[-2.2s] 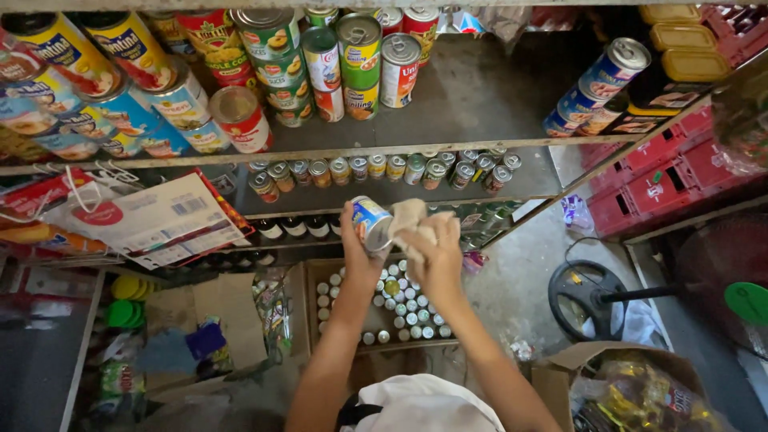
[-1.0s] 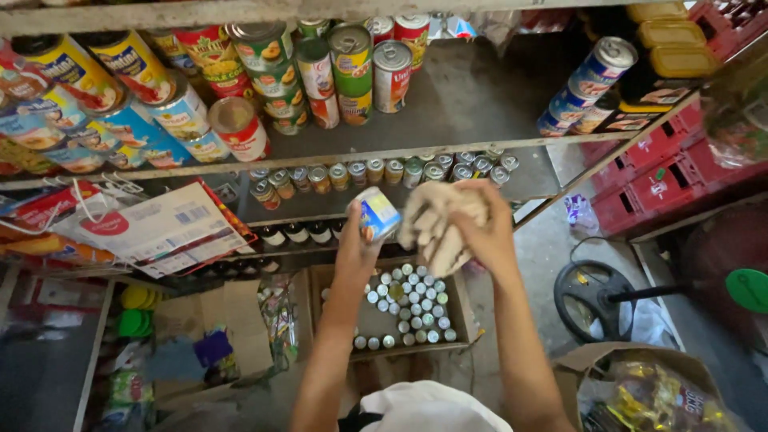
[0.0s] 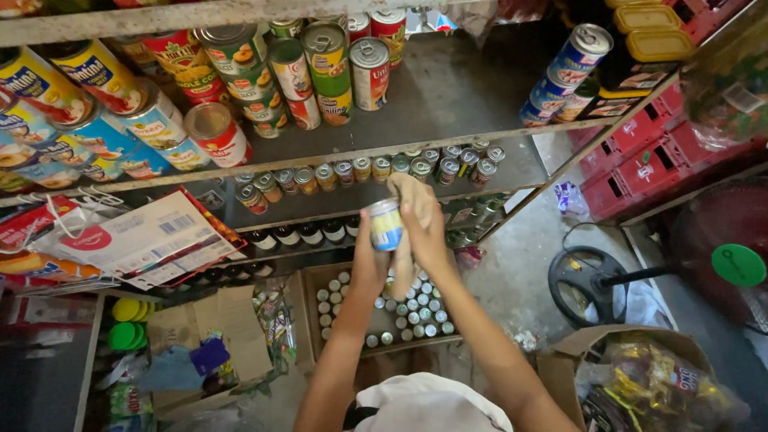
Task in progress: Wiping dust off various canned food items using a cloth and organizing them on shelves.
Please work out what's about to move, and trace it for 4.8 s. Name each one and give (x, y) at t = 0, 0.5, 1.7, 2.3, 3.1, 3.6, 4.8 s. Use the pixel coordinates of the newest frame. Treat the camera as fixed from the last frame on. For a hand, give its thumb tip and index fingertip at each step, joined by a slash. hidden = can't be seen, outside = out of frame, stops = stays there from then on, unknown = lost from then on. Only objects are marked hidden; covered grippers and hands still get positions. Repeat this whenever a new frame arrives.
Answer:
blue Vienna sausage can: (385, 224) (385, 223) (385, 240) (395, 215) (622, 60) (621, 24) (601, 30)
beige cloth: (408, 228) (411, 228) (427, 233) (436, 252) (592, 158) (591, 140) (391, 174)
left hand: (363, 216)/(389, 209) (366, 217)/(390, 212) (370, 213)/(402, 220) (397, 210)/(404, 202) (624, 83)/(595, 51) (627, 36)/(599, 6) (375, 169)/(375, 160)
right hand: (403, 208)/(405, 187) (405, 206)/(413, 180) (410, 223)/(402, 212) (436, 222)/(430, 192) (608, 111)/(630, 86) (611, 82)/(638, 31) (389, 166)/(397, 139)

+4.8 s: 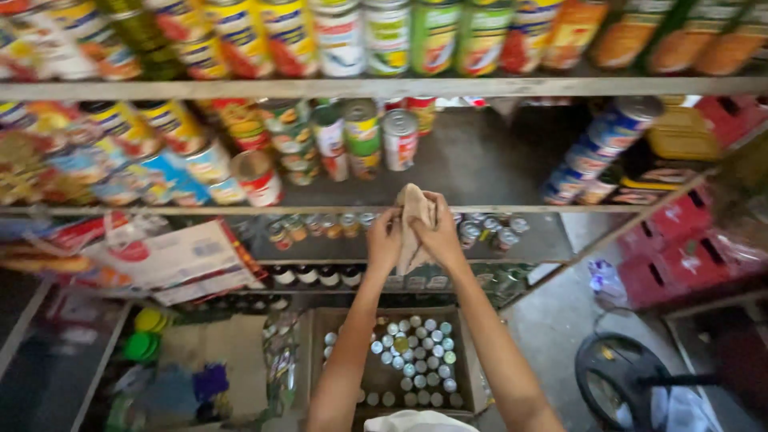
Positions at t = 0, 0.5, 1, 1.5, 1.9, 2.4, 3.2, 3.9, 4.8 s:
beige cloth: (413, 226) (290, 217) (313, 212) (325, 224) (384, 241) (423, 241) (438, 259) (429, 267) (432, 289)
red and white milk can: (257, 178) (239, 180) (261, 170) (284, 190) (333, 214) (395, 254) (403, 275) (406, 291) (410, 297)
left hand: (399, 220)/(400, 211) (262, 197)/(227, 188) (288, 191)/(247, 170) (303, 200)/(265, 173) (363, 228)/(329, 201) (419, 268)/(408, 228) (425, 292)/(404, 247) (429, 306)/(413, 256) (431, 316)/(413, 271)
right hand: (411, 219)/(421, 195) (278, 201)/(283, 166) (290, 194)/(294, 160) (317, 217)/(317, 178) (380, 230)/(384, 198) (406, 270)/(401, 253) (429, 298)/(417, 286) (422, 298)/(411, 286) (414, 282)/(412, 268)

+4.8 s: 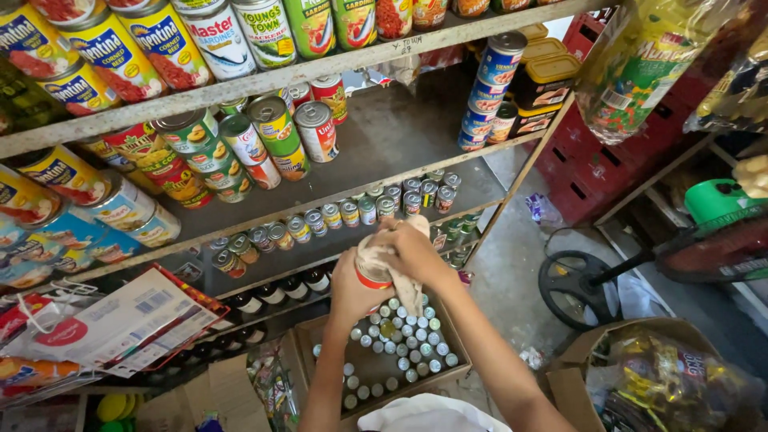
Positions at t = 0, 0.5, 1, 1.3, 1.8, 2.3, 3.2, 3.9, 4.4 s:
beige cloth: (394, 262) (402, 260) (367, 260) (383, 259) (389, 253) (389, 241) (392, 234) (375, 248) (380, 260)
red and white milk can: (372, 270) (364, 262) (337, 245) (354, 253) (361, 256) (345, 242) (352, 256) stops
left hand: (400, 288)/(372, 252) (392, 271)/(353, 246) (331, 239)/(350, 232) (325, 237)/(354, 228) (342, 235)/(363, 228) (326, 230)/(348, 223) (331, 240)/(347, 233) (334, 235)/(358, 226) (345, 237)/(361, 229)
right hand: (375, 261)/(369, 249) (381, 255)/(377, 244) (363, 275)/(355, 254) (375, 241)/(377, 213) (382, 231)/(380, 213) (376, 272)/(364, 260) (381, 264)/(363, 252) (367, 255)/(355, 239) (368, 257)/(388, 218)

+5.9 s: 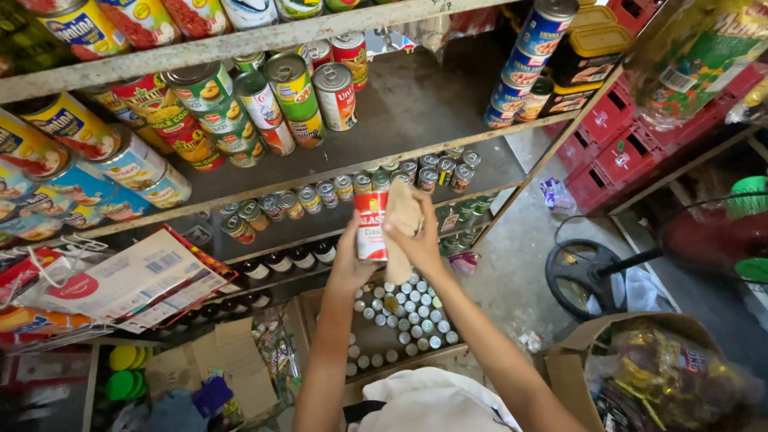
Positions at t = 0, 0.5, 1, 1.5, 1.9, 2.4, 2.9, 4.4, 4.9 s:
beige cloth: (402, 226) (447, 230) (454, 171) (464, 164) (467, 167) (471, 163) (446, 158) (321, 116) (395, 215)
red and white milk can: (372, 226) (379, 192) (450, 92) (470, 73) (477, 66) (489, 56) stops
green and yellow can: (292, 86) (292, 86) (292, 86) (292, 86) (292, 86) (292, 86) (292, 86) (313, 82) (355, 186)
left hand: (361, 224)/(374, 218) (381, 212)/(375, 188) (454, 124)/(426, 95) (464, 113)/(442, 80) (454, 112)/(449, 82) (461, 106)/(465, 73) (429, 109)/(432, 102) (319, 114)/(278, 79) (385, 202)/(357, 160)
right hand: (381, 229)/(403, 192) (432, 221)/(418, 208) (450, 157)/(459, 119) (461, 140)/(477, 104) (465, 132)/(475, 101) (471, 122)/(473, 93) (439, 131)/(438, 112) (311, 110)/(336, 69) (379, 216)/(378, 164)

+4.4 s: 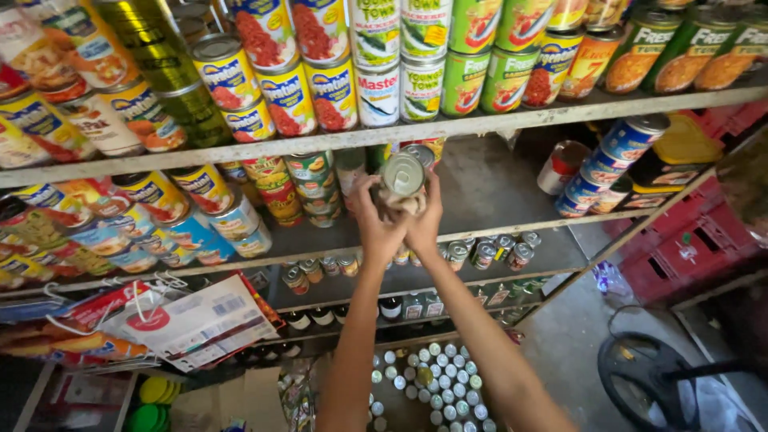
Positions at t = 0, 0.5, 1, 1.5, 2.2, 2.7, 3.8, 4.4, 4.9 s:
beige cloth: (404, 206) (471, 312) (472, 299) (495, 291) (518, 317) (500, 336) (485, 350) (462, 357) (464, 359)
green and yellow can: (402, 178) (435, 280) (443, 316) (452, 330) (469, 350) (472, 356) (420, 328) (423, 331) (431, 320)
left hand: (405, 207)/(375, 175) (466, 300)/(440, 255) (479, 323)/(449, 288) (478, 351)/(452, 310) (499, 364)/(473, 323) (500, 368)/(475, 330) (426, 324)/(407, 300) (407, 303)/(433, 303) (413, 300)/(443, 302)
right hand: (397, 201)/(423, 168) (455, 311)/(457, 260) (464, 324)/(458, 294) (487, 340)/(456, 320) (494, 360)/(458, 335) (478, 369)/(464, 348) (484, 353)/(481, 324) (455, 352)/(456, 324) (460, 363)/(462, 330)

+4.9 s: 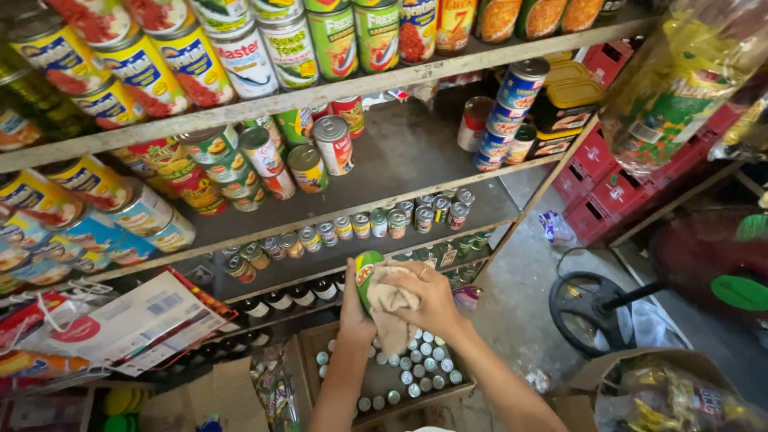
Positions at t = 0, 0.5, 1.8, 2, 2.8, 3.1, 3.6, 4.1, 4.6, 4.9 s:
beige cloth: (392, 305) (411, 247) (386, 280) (388, 264) (404, 243) (395, 269) (382, 268) (385, 267) (398, 280) (429, 253)
green and yellow can: (368, 278) (371, 284) (361, 272) (372, 288) (386, 278) (372, 283) (375, 291) (370, 290) (356, 254) (388, 224)
left hand: (348, 261)/(378, 260) (345, 265)/(366, 259) (345, 264)/(364, 258) (357, 271)/(374, 261) (372, 269)/(383, 265) (356, 269)/(379, 261) (401, 304)/(379, 266) (399, 301)/(371, 268) (372, 248)/(358, 240) (399, 224)/(386, 212)
right hand: (390, 310)/(387, 279) (404, 262)/(415, 231) (389, 306)/(391, 267) (384, 294)/(381, 249) (406, 247)/(397, 237) (389, 290)/(393, 265) (388, 291)/(384, 265) (391, 294)/(382, 269) (401, 290)/(389, 259) (421, 251)/(411, 220)

